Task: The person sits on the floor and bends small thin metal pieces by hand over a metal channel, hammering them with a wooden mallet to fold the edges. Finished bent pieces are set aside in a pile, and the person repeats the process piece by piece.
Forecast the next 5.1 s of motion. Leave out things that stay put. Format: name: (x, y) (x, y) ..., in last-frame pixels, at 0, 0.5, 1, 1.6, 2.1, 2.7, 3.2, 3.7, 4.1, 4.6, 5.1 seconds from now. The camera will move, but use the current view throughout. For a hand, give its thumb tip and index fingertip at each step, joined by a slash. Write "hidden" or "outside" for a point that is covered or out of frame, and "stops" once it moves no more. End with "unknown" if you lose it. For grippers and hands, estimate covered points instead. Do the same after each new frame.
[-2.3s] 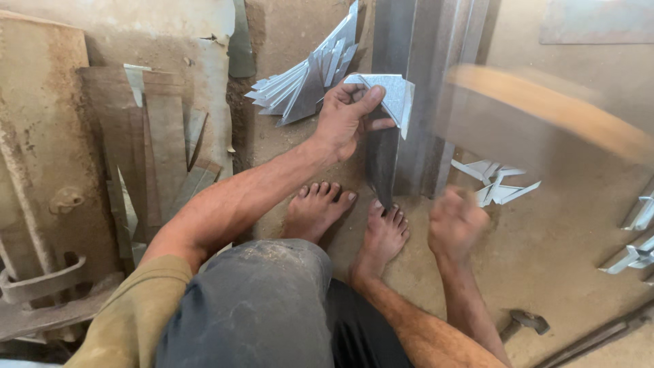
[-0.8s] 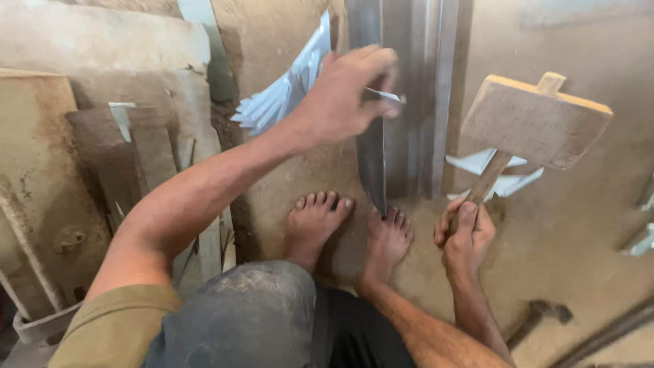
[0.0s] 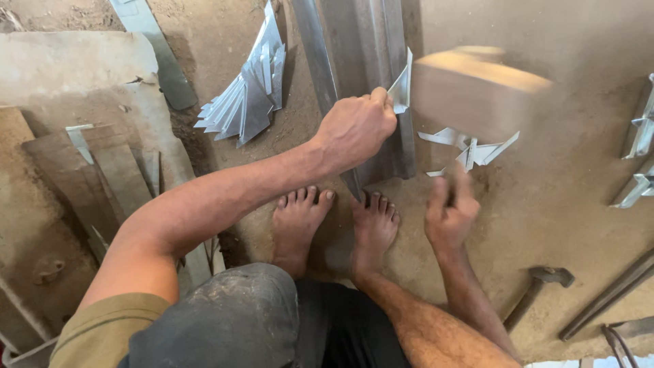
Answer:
wooden mallet: (476, 102) (486, 109) (385, 143) (406, 136) (406, 132) (426, 113) (389, 84) (518, 252) (523, 140) (402, 83) (544, 184)
triangular sheet metal piece: (402, 88) (400, 87) (484, 114) stops
triangular sheet metal piece: hidden hidden hidden hidden (279, 114) (325, 110) (328, 109) (332, 111) (334, 107) (333, 105) (336, 96)
left hand: (371, 126)/(375, 112) (368, 126)/(377, 103) (283, 106)/(254, 84) (249, 124)/(250, 105) (263, 133)/(260, 114) (323, 112)/(326, 94) (323, 109)/(331, 90) (324, 113)/(329, 95) (328, 111)/(330, 89) (328, 106)/(326, 99) (334, 106)/(318, 88)
right hand: (446, 182)/(456, 161) (449, 173)/(463, 155) (401, 204)/(412, 189) (404, 202)/(405, 185) (405, 201)/(405, 186) (418, 192)/(411, 197) (403, 175)/(417, 174) (477, 249)/(461, 220) (446, 210)/(441, 203) (417, 171)/(418, 188) (511, 203)/(464, 197)

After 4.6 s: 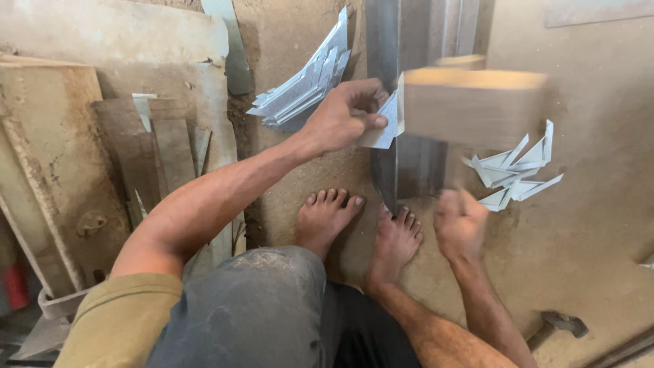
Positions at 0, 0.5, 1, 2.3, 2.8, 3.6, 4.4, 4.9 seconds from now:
wooden mallet: (470, 112) (611, 243) (501, 106) (513, 129) (507, 139) (504, 138) (475, 152) (529, 163)
triangular sheet metal piece: (389, 120) (395, 112) (390, 112) (437, 97) (420, 100) (386, 106) stops
left hand: (384, 120)/(383, 112) (391, 121)/(377, 101) (393, 118)/(373, 116) (438, 85)/(427, 66) (425, 150)/(435, 142) (368, 99)/(374, 98) (371, 98)/(368, 100) (375, 98)/(372, 98)
right hand: (464, 201)/(456, 216) (562, 252)/(508, 235) (462, 192)/(444, 212) (472, 216)/(481, 198) (459, 221)/(495, 198) (494, 219)/(513, 215) (451, 211)/(454, 216) (463, 215)/(462, 213)

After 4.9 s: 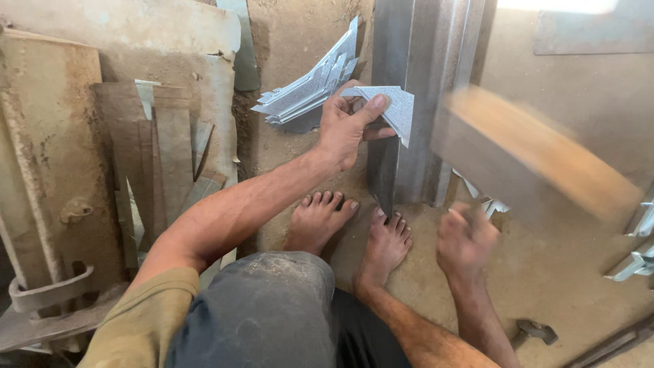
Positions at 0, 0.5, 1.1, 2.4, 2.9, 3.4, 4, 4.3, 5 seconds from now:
wooden mallet: (526, 164) (574, 136) (544, 160) (586, 165) (619, 164) (523, 136) (527, 153) (505, 144) (559, 183)
triangular sheet metal piece: (396, 107) (396, 108) (396, 106) (400, 108) (400, 106) (424, 116) (450, 127) (449, 127) (478, 141)
left hand: (383, 98)/(380, 99) (383, 98)/(380, 98) (384, 98)/(385, 96) (403, 107)/(384, 81) (402, 105)/(383, 81) (444, 134)/(472, 107) (417, 155)/(423, 142) (416, 155)/(428, 137) (443, 160)/(472, 153)
right hand: (461, 213)/(458, 212) (478, 214)/(460, 223) (490, 218)/(460, 222) (476, 213)/(444, 218) (495, 201)/(457, 210) (479, 202)/(478, 190) (473, 218)/(478, 202) (475, 217)/(483, 200) (487, 235)/(490, 219)

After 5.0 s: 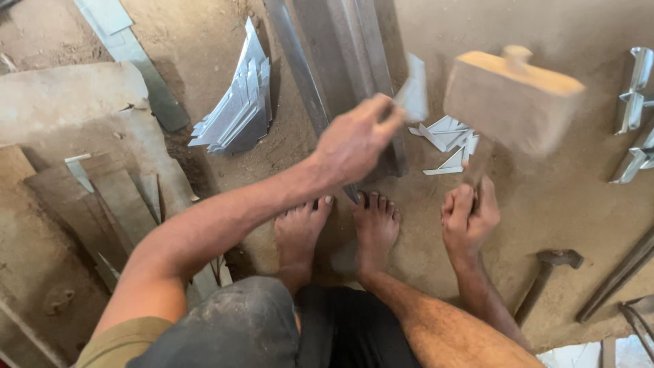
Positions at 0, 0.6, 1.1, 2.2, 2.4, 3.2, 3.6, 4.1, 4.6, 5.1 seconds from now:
wooden mallet: (508, 107) (382, 136) (419, 120) (438, 81) (537, 208) (533, 192) (390, 88) (470, 63) (487, 96) (469, 75)
triangular sheet metal piece: hidden hidden (314, 128) (322, 119) (322, 117) (320, 113) (321, 116) (324, 111) (393, 85) (372, 78)
left hand: (386, 127)/(411, 108) (248, 145)/(240, 119) (306, 132)/(308, 103) (312, 123)/(316, 101) (313, 124)/(315, 102) (315, 121)/(314, 106) (316, 117)/(311, 107) (322, 111)/(303, 107) (347, 99)/(352, 86) (351, 58)/(347, 47)
right hand: (462, 184)/(462, 166) (394, 201)/(399, 184) (412, 197)/(413, 190) (430, 181)/(430, 188) (475, 235)/(460, 211) (445, 215)/(434, 208) (408, 165)/(405, 182) (421, 167)/(406, 180) (450, 178)/(447, 185) (442, 180)/(446, 157)

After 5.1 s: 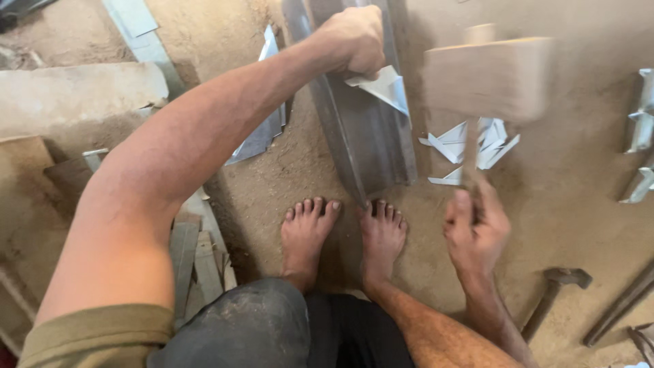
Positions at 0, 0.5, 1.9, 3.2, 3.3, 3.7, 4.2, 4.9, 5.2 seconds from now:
wooden mallet: (483, 87) (438, 103) (428, 130) (552, 92) (629, 274) (614, 163) (428, 95) (483, 98) (407, 105)
triangular sheet metal piece: (385, 88) (380, 86) (325, 110) (334, 107) (337, 108) (336, 108) (336, 105) (340, 109) (335, 104)
left hand: (365, 68)/(362, 58) (357, 66)/(363, 65) (305, 113)/(305, 112) (319, 105)/(313, 105) (320, 106)/(313, 105) (320, 105)/(315, 105) (322, 105)/(318, 105) (338, 110)/(313, 91) (341, 111)/(314, 90)
right hand: (453, 190)/(458, 167) (442, 199)/(449, 176) (424, 172)/(451, 153) (482, 201)/(470, 202) (561, 263)/(522, 226) (513, 221)/(484, 201) (434, 184)/(436, 194) (414, 207)/(420, 204) (432, 194)/(424, 199)

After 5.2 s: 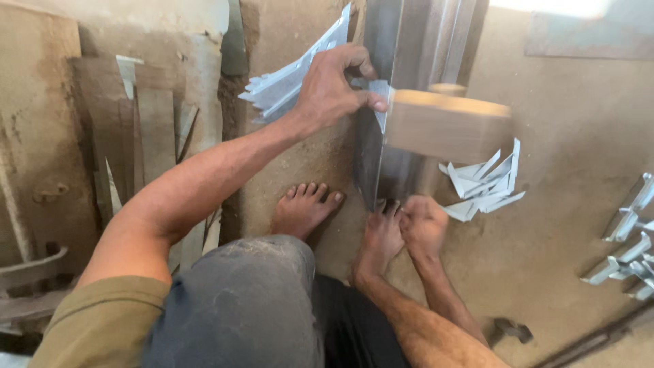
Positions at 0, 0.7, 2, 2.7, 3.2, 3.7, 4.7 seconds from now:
wooden mallet: (446, 128) (521, 123) (507, 146) (560, 202) (415, 153) (464, 134) (434, 114)
triangular sheet metal piece: (381, 102) (378, 102) (433, 117) hidden hidden hidden hidden
left hand: (385, 110)/(366, 82) (386, 111)/(375, 76) (399, 140)/(412, 121) (432, 166)/(458, 149) (287, 111)/(287, 87) (361, 128)/(372, 104) (369, 116)/(377, 94)
right hand: (440, 214)/(427, 217) (461, 195)/(436, 209) (458, 208)/(466, 194) (473, 235)/(483, 220) (401, 210)/(412, 194) (432, 215)/(443, 200) (429, 196)/(433, 202)

